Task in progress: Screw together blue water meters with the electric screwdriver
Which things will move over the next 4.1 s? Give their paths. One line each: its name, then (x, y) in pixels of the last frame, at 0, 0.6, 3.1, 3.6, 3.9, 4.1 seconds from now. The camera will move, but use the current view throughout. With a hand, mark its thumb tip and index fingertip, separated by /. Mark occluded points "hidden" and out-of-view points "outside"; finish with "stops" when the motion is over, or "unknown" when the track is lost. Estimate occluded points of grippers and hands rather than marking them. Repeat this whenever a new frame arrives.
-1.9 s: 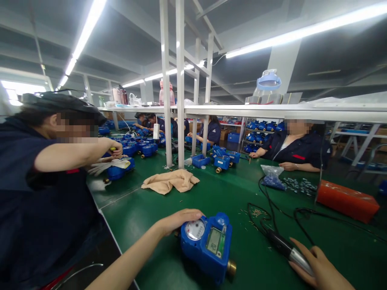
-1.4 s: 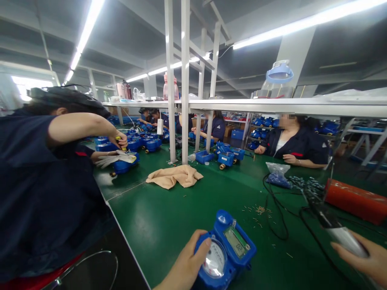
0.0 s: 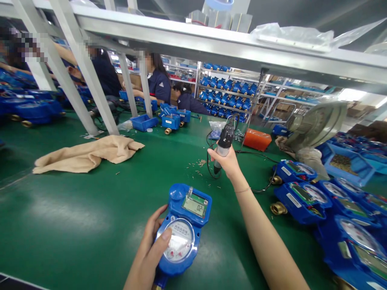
black and silver electric screwdriver: (223, 147) (237, 146) hidden hidden (221, 196) hidden
right hand: (209, 151)/(217, 143) (222, 144)/(230, 142) unknown

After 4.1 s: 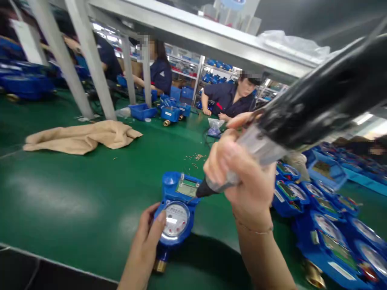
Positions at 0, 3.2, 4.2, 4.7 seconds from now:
black and silver electric screwdriver: (266, 141) (195, 119) (149, 135) (145, 133)
right hand: (214, 146)/(227, 131) (186, 88)/(200, 75) (141, 125)/(154, 125) (135, 133)/(154, 130)

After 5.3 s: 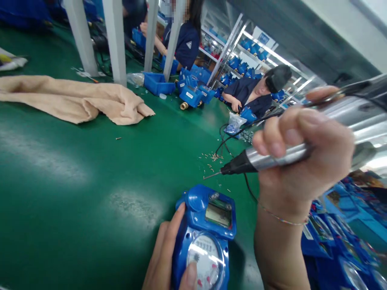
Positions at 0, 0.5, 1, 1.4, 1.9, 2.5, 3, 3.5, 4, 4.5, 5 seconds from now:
blue water meter: (206, 240) (192, 241) (187, 237) (190, 237) (194, 243) (202, 243) (176, 220) (175, 206) (195, 199) (218, 200) (201, 213)
black and silver electric screwdriver: (302, 141) outside outside outside outside (304, 186) (245, 187) (266, 202) stops
left hand: (190, 246)/(177, 206) (186, 242)/(168, 203) (184, 243)/(168, 201) (189, 244)/(170, 201) (195, 244)/(176, 205) (209, 266)/(186, 219) (173, 199)/(165, 179) (165, 180)/(162, 166) (179, 207)/(171, 185) (215, 181)/(201, 165) (231, 202)/(217, 165)
right hand: (290, 118)/(324, 101) (333, 188)/(324, 174) (306, 203)/(314, 185) (298, 200)/(302, 189) (327, 211)/(314, 199) (264, 178)/(270, 167) (239, 187)/(243, 181) (191, 200)/(197, 161) (217, 198)/(225, 174) (237, 211)/(245, 202) (227, 218)/(207, 220)

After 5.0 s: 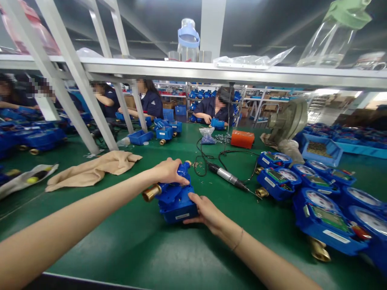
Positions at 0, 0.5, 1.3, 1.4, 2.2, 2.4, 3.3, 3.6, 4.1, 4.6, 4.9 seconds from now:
blue water meter: (175, 197) (179, 201) (176, 194) (175, 194) (182, 192) stops
black and silver electric screwdriver: (225, 175) (225, 175) (234, 142) (227, 140) (199, 151) (200, 152) (200, 149) (209, 142) (211, 151) (208, 159) (208, 158)
left hand: (189, 182)/(181, 166) (192, 177)/(188, 171) (166, 195)/(160, 171) (170, 201)/(161, 172) (183, 199)/(176, 182) (183, 199)/(175, 179) (184, 201)/(176, 181) (185, 201)/(177, 178) (186, 200)/(179, 178) (186, 203)/(180, 184) (186, 201)/(180, 186)
right hand: (190, 192)/(184, 202) (206, 178)/(210, 182) (236, 125)/(231, 135) (231, 122)/(227, 130) (192, 151)/(196, 151) (194, 151)/(197, 152) (194, 151)/(198, 153) (204, 141)/(206, 140) (204, 152)/(206, 151) (201, 162)/(206, 162) (201, 161)/(205, 160)

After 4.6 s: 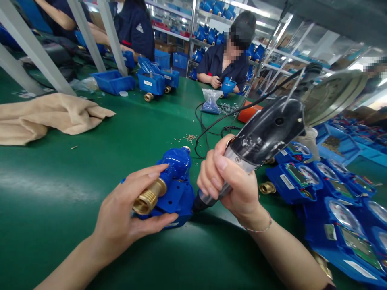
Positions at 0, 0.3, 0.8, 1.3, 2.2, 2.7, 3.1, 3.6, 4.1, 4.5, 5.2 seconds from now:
blue water meter: (169, 192) (171, 192) (171, 199) (181, 206) (176, 198) (170, 198) (162, 201) stops
black and silver electric screwdriver: (241, 161) (243, 158) (239, 151) (359, 134) hidden hidden (141, 154) (143, 160) hidden (124, 154) (109, 164)
left hand: (172, 207)/(163, 177) (171, 205)/(163, 181) (160, 209)/(169, 179) (187, 203)/(200, 177) (192, 178)/(181, 166) (166, 192)/(178, 167) (149, 203)/(174, 167) (150, 202)/(171, 168) stops
right hand: (214, 156)/(223, 157) (216, 154)/(224, 153) (220, 145)/(226, 145) (346, 104)/(343, 104) unknown

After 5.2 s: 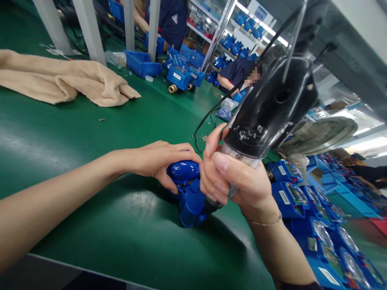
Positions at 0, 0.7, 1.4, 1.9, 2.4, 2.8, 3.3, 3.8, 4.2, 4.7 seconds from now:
blue water meter: (190, 192) (190, 192) (193, 190) (193, 191) (193, 193) (193, 192) (193, 193) (197, 190) (201, 181) (186, 190)
black and silver electric screwdriver: (243, 157) (251, 163) hidden (199, 132) (193, 135) (185, 129) hidden (280, 154) (237, 164) (250, 180)
left hand: (178, 191)/(202, 166) (178, 191)/(201, 166) (177, 192)/(201, 164) (178, 192)/(197, 167) (176, 190)/(194, 165) (179, 188)/(190, 166) (176, 193)/(196, 167) (176, 194)/(209, 165) (175, 199)/(205, 173) (152, 216)/(189, 180)
right hand: (209, 156)/(216, 156) (212, 167)/(221, 165) (202, 90)/(212, 94) (179, 126)/(190, 126) (167, 137)/(180, 135) (163, 136)/(178, 134) (184, 114)/(191, 117) (264, 143)/(265, 148) (230, 165)/(233, 163) (221, 167)/(226, 158)

